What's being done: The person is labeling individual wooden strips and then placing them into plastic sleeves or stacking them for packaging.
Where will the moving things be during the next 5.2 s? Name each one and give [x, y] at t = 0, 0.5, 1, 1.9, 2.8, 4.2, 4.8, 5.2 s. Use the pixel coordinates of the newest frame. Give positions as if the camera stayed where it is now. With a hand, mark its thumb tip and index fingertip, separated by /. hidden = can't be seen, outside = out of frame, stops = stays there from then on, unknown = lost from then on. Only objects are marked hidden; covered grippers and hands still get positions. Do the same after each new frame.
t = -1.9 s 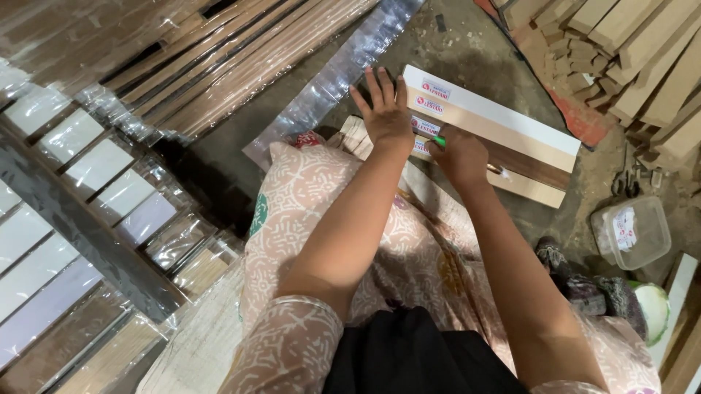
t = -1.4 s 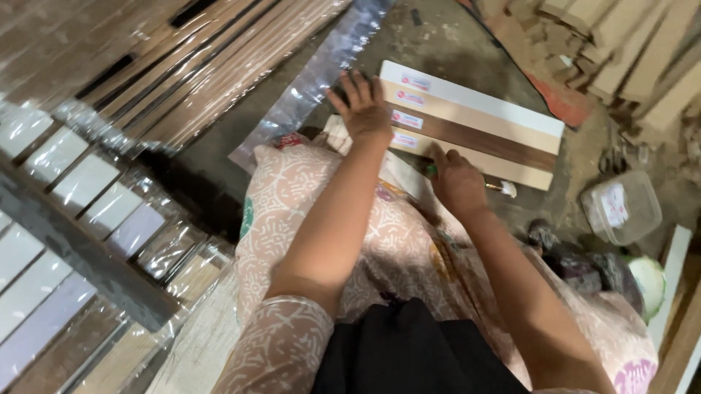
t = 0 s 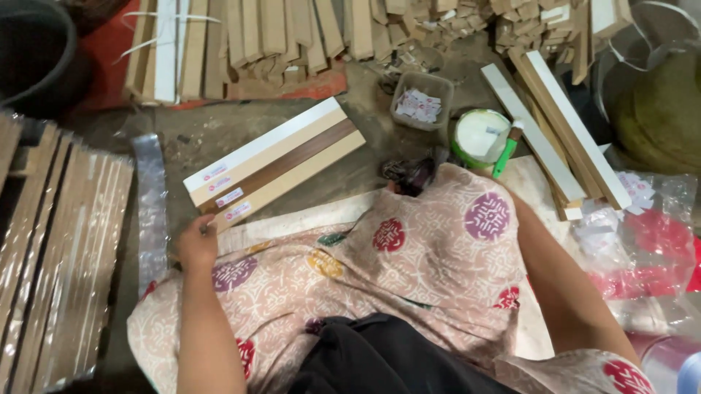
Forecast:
light tan wooden strip: [291, 180] [291, 180] [291, 180] [265, 195] [245, 195] [220, 210] [295, 217] [336, 175]
clear plastic sleeve: hidden hidden [143, 258] [101, 263] [83, 270] [104, 225] [266, 123] [362, 71]
left hand: [212, 223]/[211, 217] [155, 261]/[144, 254] [138, 278]/[137, 282] [75, 268]/[87, 256] [68, 247]/[64, 231] [179, 239]/[161, 208] [315, 184]/[306, 158] [334, 236]/[327, 217]
right hand: [467, 179]/[459, 171] [506, 217]/[503, 201] [352, 163]/[348, 149] [311, 182]/[308, 172] [315, 223]/[315, 181] [300, 223]/[310, 197] [257, 124]/[255, 130] [325, 81]/[310, 98]

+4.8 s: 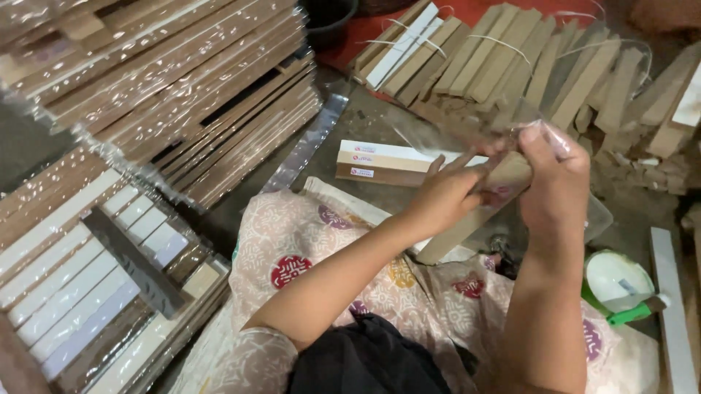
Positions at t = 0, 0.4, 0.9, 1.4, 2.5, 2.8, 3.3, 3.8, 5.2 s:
light tan wooden strip: [476, 210] [522, 204] [519, 200] [511, 192] [113, 300] outside outside outside [3, 247]
dark brown wooden strip: [400, 178] [400, 178] [400, 178] [400, 178] [400, 178] [400, 178] [400, 178] [400, 178] [424, 213]
clear plastic sleeve: [509, 137] [613, 143] [559, 174] [519, 185] [79, 313] outside outside outside [3, 247]
left hand: [495, 202]/[501, 180] [447, 257]/[450, 240] [484, 234]/[486, 219] [473, 231]/[467, 219] [166, 289]/[173, 277] [40, 264]/[33, 255] [32, 252]/[41, 235] [106, 228]/[107, 207] [279, 152]/[295, 151]
right hand: [521, 132]/[510, 135] [612, 132]/[570, 139] [592, 142]/[571, 130] [523, 150]/[525, 148] [303, 259]/[293, 235] [352, 221]/[353, 214] [415, 226]/[412, 221] [427, 191]/[434, 179] [451, 238]/[471, 220]

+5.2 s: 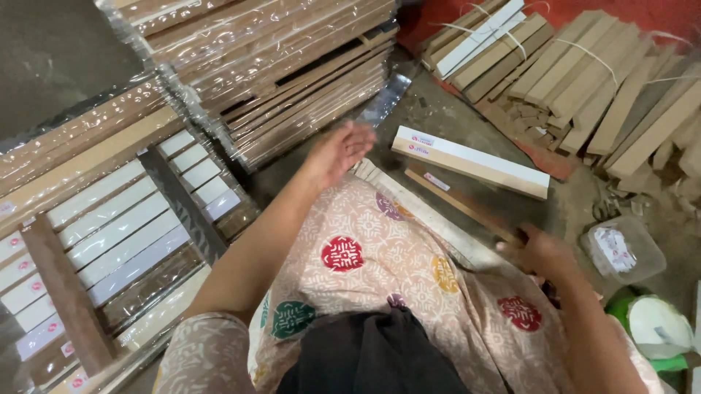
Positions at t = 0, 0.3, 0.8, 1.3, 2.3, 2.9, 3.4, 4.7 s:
dark brown wooden strip: [476, 214] [497, 165] [499, 165] [497, 169] [480, 197] [556, 228] [555, 228] [551, 215]
clear plastic sleeve: [345, 142] [369, 125] [394, 105] [402, 105] [491, 124] [643, 155] [629, 173] [554, 211]
left hand: [351, 125]/[366, 126] [405, 110]/[404, 97] [435, 93]/[419, 69] [444, 106]/[425, 69] [508, 164]/[508, 143] [587, 217]/[600, 198] [550, 232]/[558, 218] [510, 251]/[502, 232]
right hand: [498, 245]/[519, 230] [521, 232]/[538, 213] [522, 236]/[544, 214] [526, 240]/[545, 217] [462, 234]/[466, 230] outside/[656, 140] [698, 158]/[651, 155] [611, 193]/[579, 172]

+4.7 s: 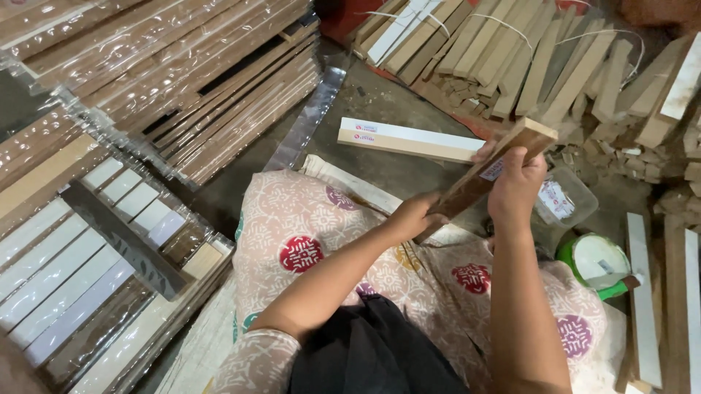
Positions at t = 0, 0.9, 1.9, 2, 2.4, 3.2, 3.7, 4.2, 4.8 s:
dark brown wooden strip: [485, 178] [250, 250] outside outside outside [1, 204] stops
cream wooden strip: [411, 146] [411, 146] [411, 146] [411, 146] [411, 146] [438, 170] [458, 187] [443, 136] [455, 138]
clear plastic sleeve: [490, 174] [247, 250] outside outside outside [1, 204] stops
clear plastic sleeve: hidden hidden hidden hidden hidden hidden hidden [323, 100] [362, 68]
left hand: [455, 219]/[447, 203] [215, 260]/[240, 243] outside outside outside [243, 188]/[246, 186] [245, 176]/[242, 181] [360, 85]/[360, 80] [393, 60]/[385, 43]
right hand: [525, 147]/[499, 133] [350, 257]/[338, 229] [395, 201]/[395, 203] [391, 194]/[393, 199] [421, 165]/[430, 150] [459, 193]/[469, 176] [467, 213]/[476, 184] [466, 206]/[479, 177] [475, 207]/[492, 177]

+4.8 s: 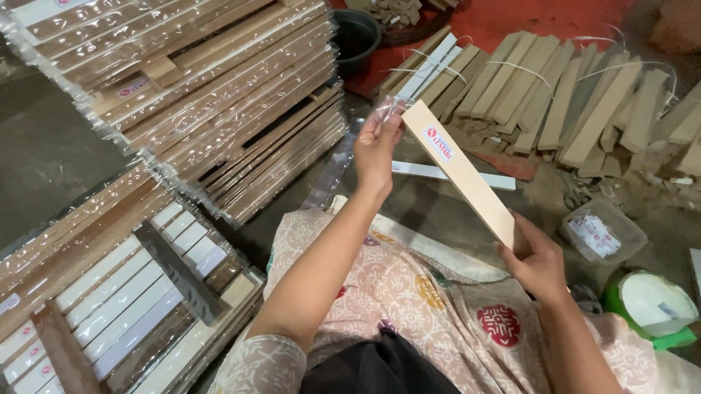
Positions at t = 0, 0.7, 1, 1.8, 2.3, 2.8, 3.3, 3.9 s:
cream wooden strip: [466, 177] [452, 191] [447, 198] [518, 228] [530, 222] [519, 215] [379, 184] [300, 279]
clear plastic sleeve: [372, 123] [388, 132] [426, 142] [573, 163] [584, 173] [530, 204] [371, 180] [288, 283]
left hand: [398, 115]/[392, 102] [416, 169]/[408, 138] [447, 181]/[439, 166] [482, 268]/[483, 237] [504, 253]/[503, 230] [499, 257]/[487, 241] [411, 224]/[402, 216] [289, 296]/[283, 269]
right hand: [492, 243]/[507, 213] [488, 245]/[498, 216] [440, 252]/[462, 229] [597, 134]/[564, 144] [627, 136]/[569, 139] [550, 172]/[527, 176] [437, 260]/[457, 244] [388, 261]/[395, 230]

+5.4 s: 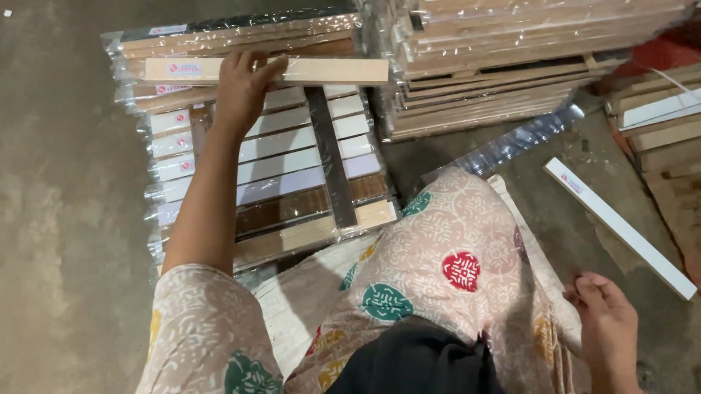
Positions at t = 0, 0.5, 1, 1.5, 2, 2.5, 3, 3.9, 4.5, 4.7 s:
dark brown wooden strip: [307, 51] [240, 51] [237, 52] [237, 48] [228, 51] [237, 52] [243, 49] stops
cream wooden strip: [267, 71] [241, 80] [241, 75] [240, 69] [233, 71] [242, 74] [247, 66] stops
clear plastic sleeve: [307, 51] [237, 51] [234, 52] [235, 47] [226, 51] [234, 54] [240, 50] stops
clear plastic sleeve: [261, 71] [236, 80] [236, 74] [235, 69] [228, 71] [238, 75] [243, 66] stops
wrapped black-faced wooden strip: [239, 22] [239, 22] [239, 22] [239, 22] [239, 22] [239, 22] [239, 22] [248, 17] outside [188, 61]
wrapped tan wooden strip: hidden hidden hidden hidden hidden hidden [264, 63] [256, 17] outside [192, 78]
left hand: [273, 77]/[283, 59] [271, 81]/[260, 51] [286, 87]/[277, 43] [278, 95]/[274, 31] [276, 93]/[271, 31] [290, 47]/[273, 37] [261, 66]/[269, 46] [253, 41]/[249, 18] outside [206, 88]/[198, 56]
right hand: [583, 280]/[581, 281] [586, 277]/[583, 276] [564, 276]/[565, 273] [542, 283]/[534, 278] [547, 258]/[538, 259] [271, 161]/[266, 136] [256, 168]/[253, 122] [255, 162]/[252, 113] [258, 154]/[256, 123] [292, 182]/[283, 160]

